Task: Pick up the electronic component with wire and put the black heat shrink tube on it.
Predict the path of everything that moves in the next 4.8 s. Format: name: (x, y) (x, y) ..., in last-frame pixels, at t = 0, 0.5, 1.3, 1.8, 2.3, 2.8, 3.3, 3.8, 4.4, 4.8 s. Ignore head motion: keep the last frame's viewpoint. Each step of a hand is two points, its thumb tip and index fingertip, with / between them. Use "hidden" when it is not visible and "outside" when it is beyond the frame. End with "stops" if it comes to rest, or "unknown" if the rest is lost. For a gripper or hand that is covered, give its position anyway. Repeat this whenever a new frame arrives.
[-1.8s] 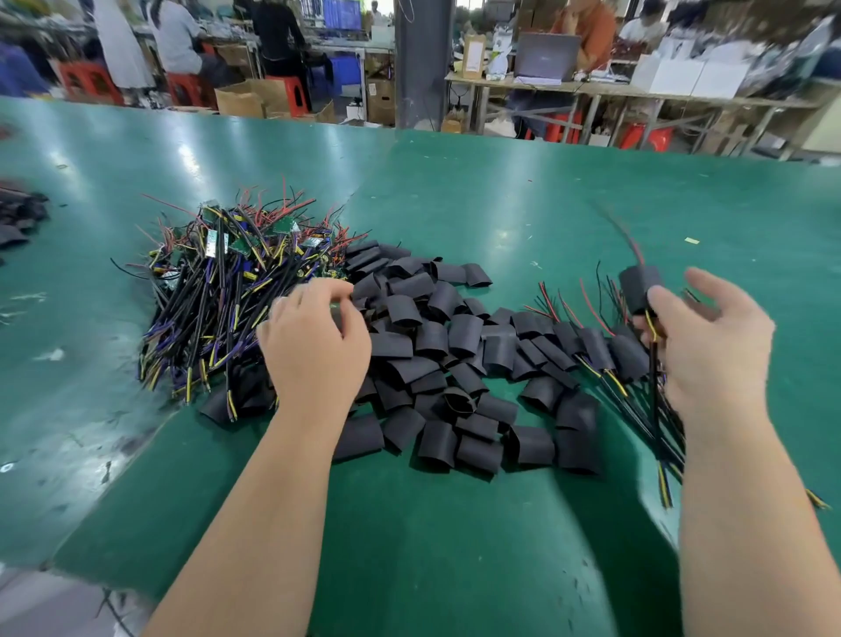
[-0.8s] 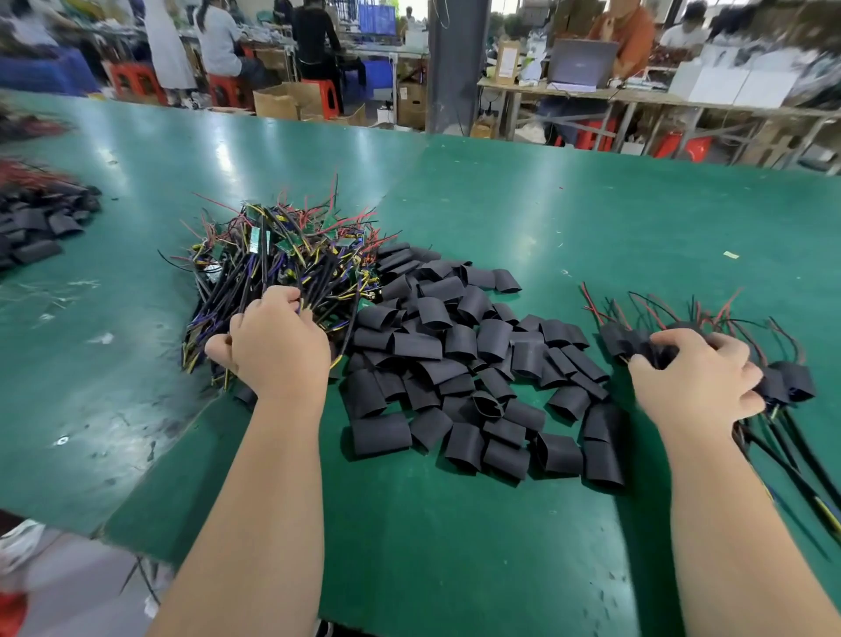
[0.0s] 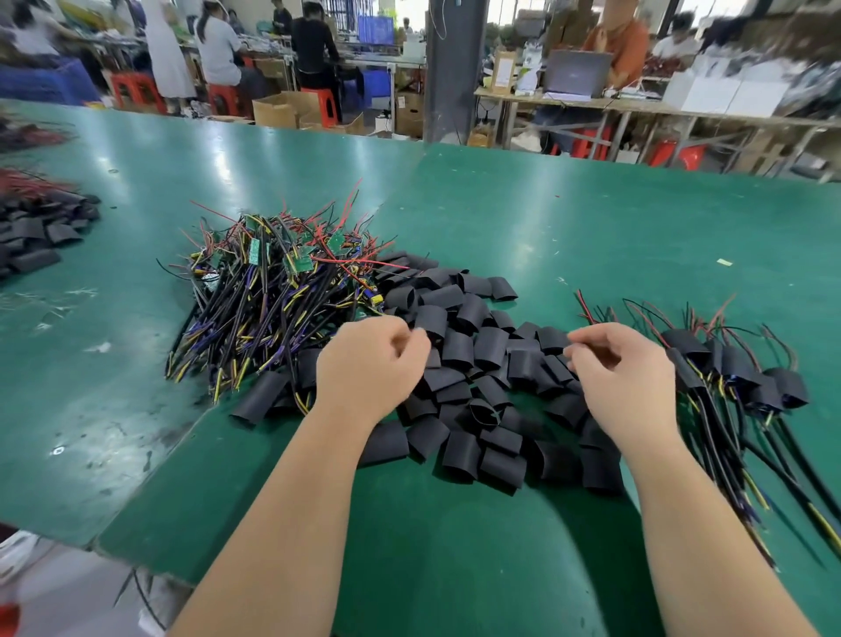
small circuit board with wires: (373, 299) (395, 271) (524, 337) (509, 337) (477, 332) (459, 309) (461, 309) (469, 325) (476, 334) (475, 332)
black heat shrink tube: hidden hidden hidden hidden hidden hidden (537, 357) (617, 313) (659, 305) (660, 303)
left hand: (418, 327)/(392, 363) (399, 312)/(402, 341) (477, 341)/(459, 371) (477, 335)/(485, 350) (444, 335)/(445, 346) (424, 317)/(430, 318) (421, 316)/(429, 315) (430, 327)/(438, 322) (431, 336)/(444, 333) (430, 337)/(444, 333)
right hand: (576, 349)/(566, 341) (572, 350)/(562, 341) (542, 336)/(532, 322) (531, 337)/(526, 332) (500, 355)/(480, 320) (424, 319)/(425, 301) (516, 361)/(530, 360) (636, 305)/(625, 308) (703, 297)/(660, 301) (702, 293)/(658, 284)

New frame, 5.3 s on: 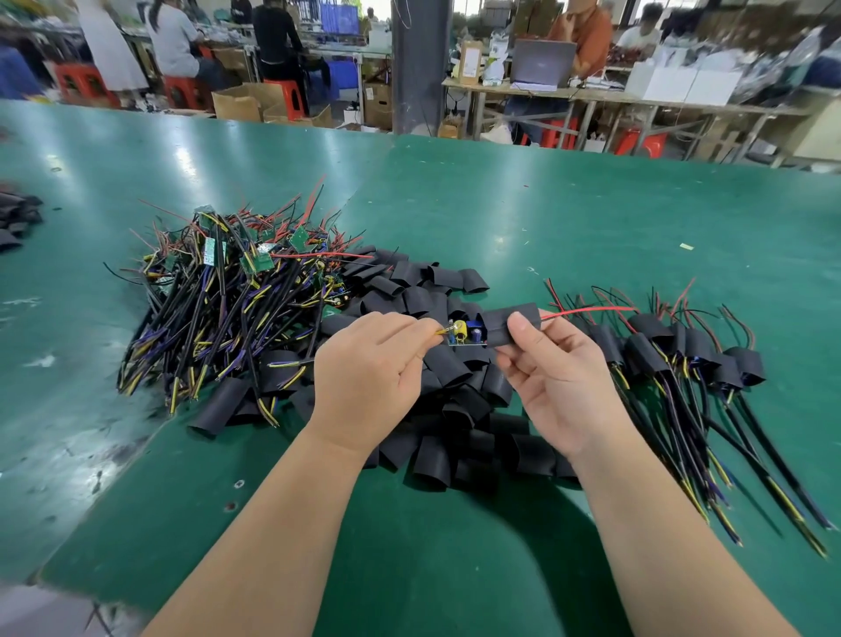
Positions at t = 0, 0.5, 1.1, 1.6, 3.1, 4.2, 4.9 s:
small circuit board with wires: (465, 332) (463, 332) (478, 338) (507, 314) hidden (614, 338) (614, 338)
black heat shrink tube: (510, 324) (503, 334) (487, 337) (509, 314) hidden (614, 338) (614, 338)
small circuit board with wires: hidden hidden hidden hidden (264, 263) (319, 272) (403, 261)
left hand: (408, 331)/(429, 327) (417, 315)/(425, 330) (447, 332)/(444, 341) (446, 323)/(432, 286) (270, 328)/(278, 304) (278, 313)/(282, 284) (314, 295)/(312, 294)
right hand: (513, 323)/(511, 316) (513, 319)/(510, 324) (496, 326)/(497, 333) (503, 321)/(506, 312) (571, 339)/(558, 331) (375, 275)/(367, 287) (460, 268)/(448, 266)

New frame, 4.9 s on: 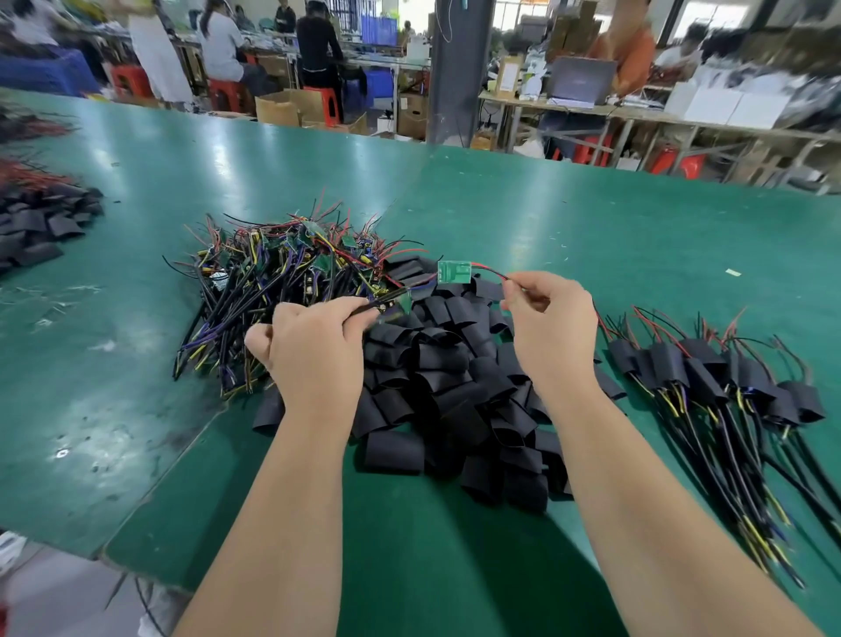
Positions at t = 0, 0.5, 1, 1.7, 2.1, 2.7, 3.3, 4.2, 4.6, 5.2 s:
small circuit board with wires: (453, 272) (521, 294) (492, 335) (479, 333) (432, 316) (431, 314) (453, 334) (487, 347) (494, 347) (516, 362)
black heat shrink tube: hidden hidden hidden hidden hidden (457, 303) (639, 314) (573, 343) (547, 348) (529, 362)
left hand: (365, 300)/(362, 299) (421, 311)/(429, 319) (468, 338)/(468, 303) (454, 333)/(455, 332) (404, 311)/(409, 323) (404, 318)/(407, 324) (422, 327)/(431, 333) (452, 341)/(463, 351) (463, 344)/(470, 366) (473, 360)/(476, 373)
right hand: (511, 282)/(498, 280) (482, 304)/(499, 254) (494, 323)/(496, 322) (492, 303)/(482, 310) (465, 293)/(468, 286) (442, 319)/(458, 291) (663, 318)/(645, 310) (577, 351)/(575, 315) (550, 367)/(552, 327) (520, 374)/(525, 349)

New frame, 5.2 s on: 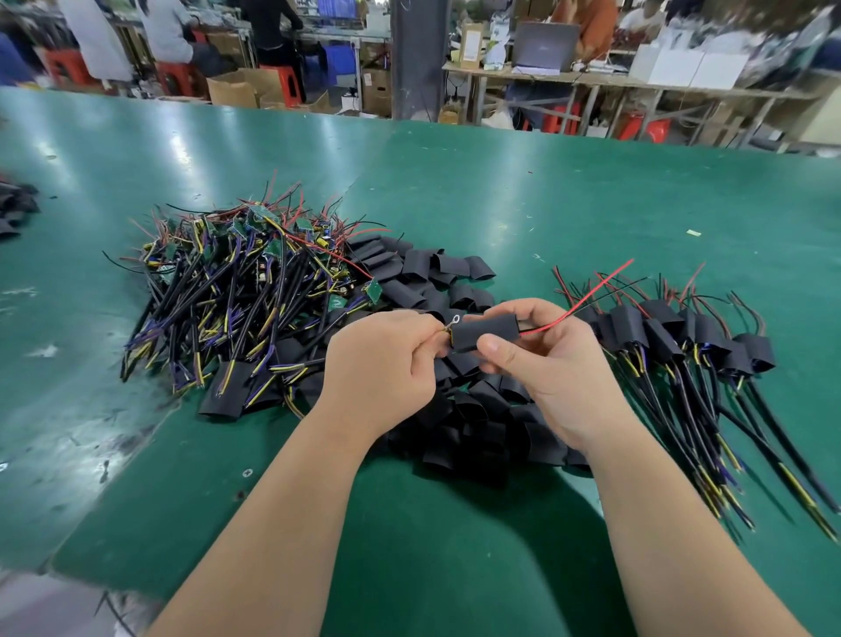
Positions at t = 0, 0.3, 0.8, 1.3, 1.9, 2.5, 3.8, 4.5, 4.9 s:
small circuit board with wires: (473, 332) (475, 318) (473, 326) (477, 317) (667, 253) hidden (644, 310) stops
black heat shrink tube: (484, 331) (501, 318) (487, 326) (477, 317) (669, 250) hidden (644, 310) stops
small circuit board with wires: (373, 292) (373, 292) (373, 292) (373, 292) (373, 292) (380, 274) (467, 317) (459, 310) (459, 315)
black heat shrink tube: hidden hidden hidden hidden hidden hidden hidden (477, 346) (615, 286)
left hand: (431, 334)/(436, 348) (443, 311)/(449, 290) (440, 320)/(450, 321) (439, 320)/(423, 308) (310, 296)/(311, 278) (325, 290)/(326, 291) (443, 321)/(447, 339) (431, 315)/(437, 331) (432, 317)/(439, 334)
right hand: (477, 345)/(481, 319) (507, 310)/(500, 312) (497, 312)/(484, 318) (466, 326)/(480, 274) (666, 257)/(651, 263) (599, 331)/(601, 296) (556, 278)/(512, 285) (451, 359)/(465, 328) (603, 280)/(614, 295)

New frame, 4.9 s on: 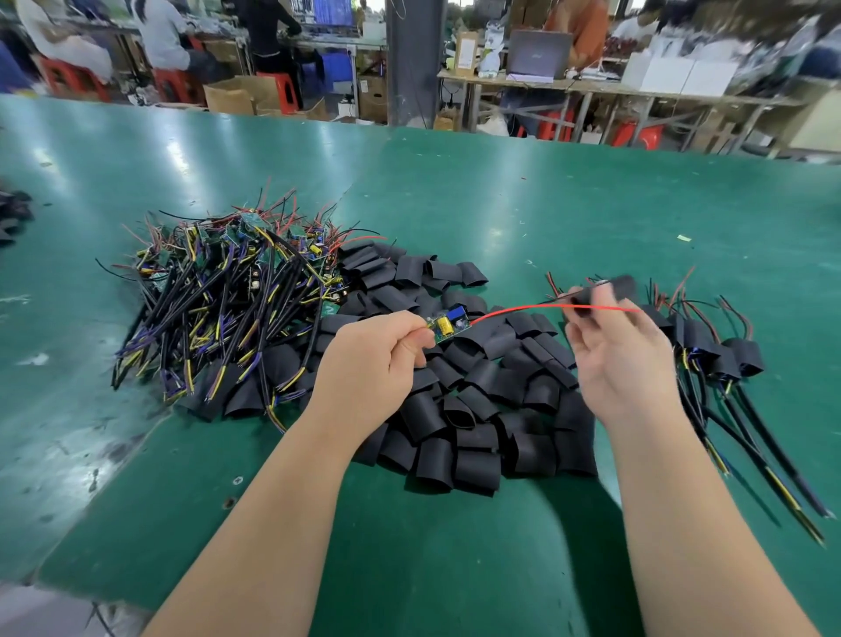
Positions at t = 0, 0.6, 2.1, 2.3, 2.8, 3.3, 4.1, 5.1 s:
small circuit board with wires: (448, 322) (442, 315) (464, 339) (464, 331) (669, 286) (642, 314) (672, 328) (672, 328)
black heat shrink tube: (603, 293) (625, 279) (472, 337) (466, 329) (669, 284) (642, 314) (672, 328) (672, 328)
small circuit board with wires: hidden hidden hidden hidden hidden hidden (504, 293) (449, 319)
left hand: (422, 324)/(430, 341) (414, 320)/(422, 339) (432, 339)/(430, 357) (431, 340)/(427, 348) (309, 316)/(292, 290) (290, 314)/(288, 320) (370, 303)/(385, 314) (415, 317)/(420, 327)
right hand: (591, 287)/(602, 301) (652, 269)/(599, 271) (458, 336)/(474, 325) (454, 336)/(466, 293) (686, 283)/(681, 283) (633, 317)/(627, 292) (510, 309)/(515, 306) (573, 371)/(594, 405)

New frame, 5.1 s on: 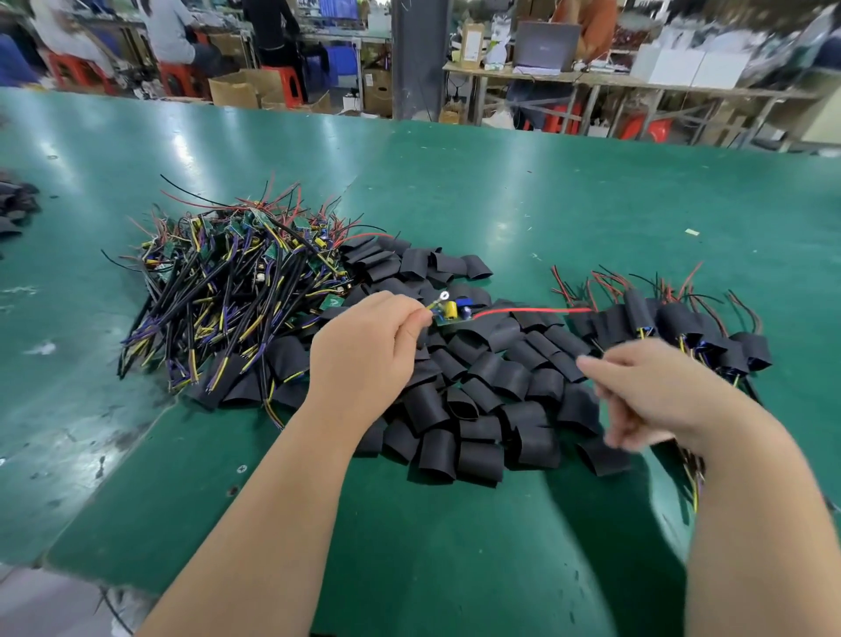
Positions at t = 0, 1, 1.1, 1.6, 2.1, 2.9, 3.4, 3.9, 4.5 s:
small circuit board with wires: (452, 310) (442, 299) (443, 300) (445, 302) (439, 298) (437, 295) (448, 304) (462, 313) (470, 328)
black heat shrink tube: hidden hidden hidden (515, 352) (558, 331) (612, 281) (568, 283) (504, 306) (495, 320)
left hand: (418, 308)/(422, 318) (400, 298)/(412, 311) (400, 298)/(412, 310) (400, 297)/(412, 314) (393, 294)/(404, 311) (392, 291)/(402, 308) (401, 298)/(414, 312) (431, 303)/(435, 320) (436, 319)/(438, 328)
right hand: (577, 363)/(598, 398) (539, 364)/(559, 336) (533, 356)/(544, 343) (499, 367)/(500, 338) (529, 338)/(538, 301) (625, 276)/(603, 280) (576, 284)/(574, 270) (502, 311)/(510, 304) (481, 323)/(489, 315)

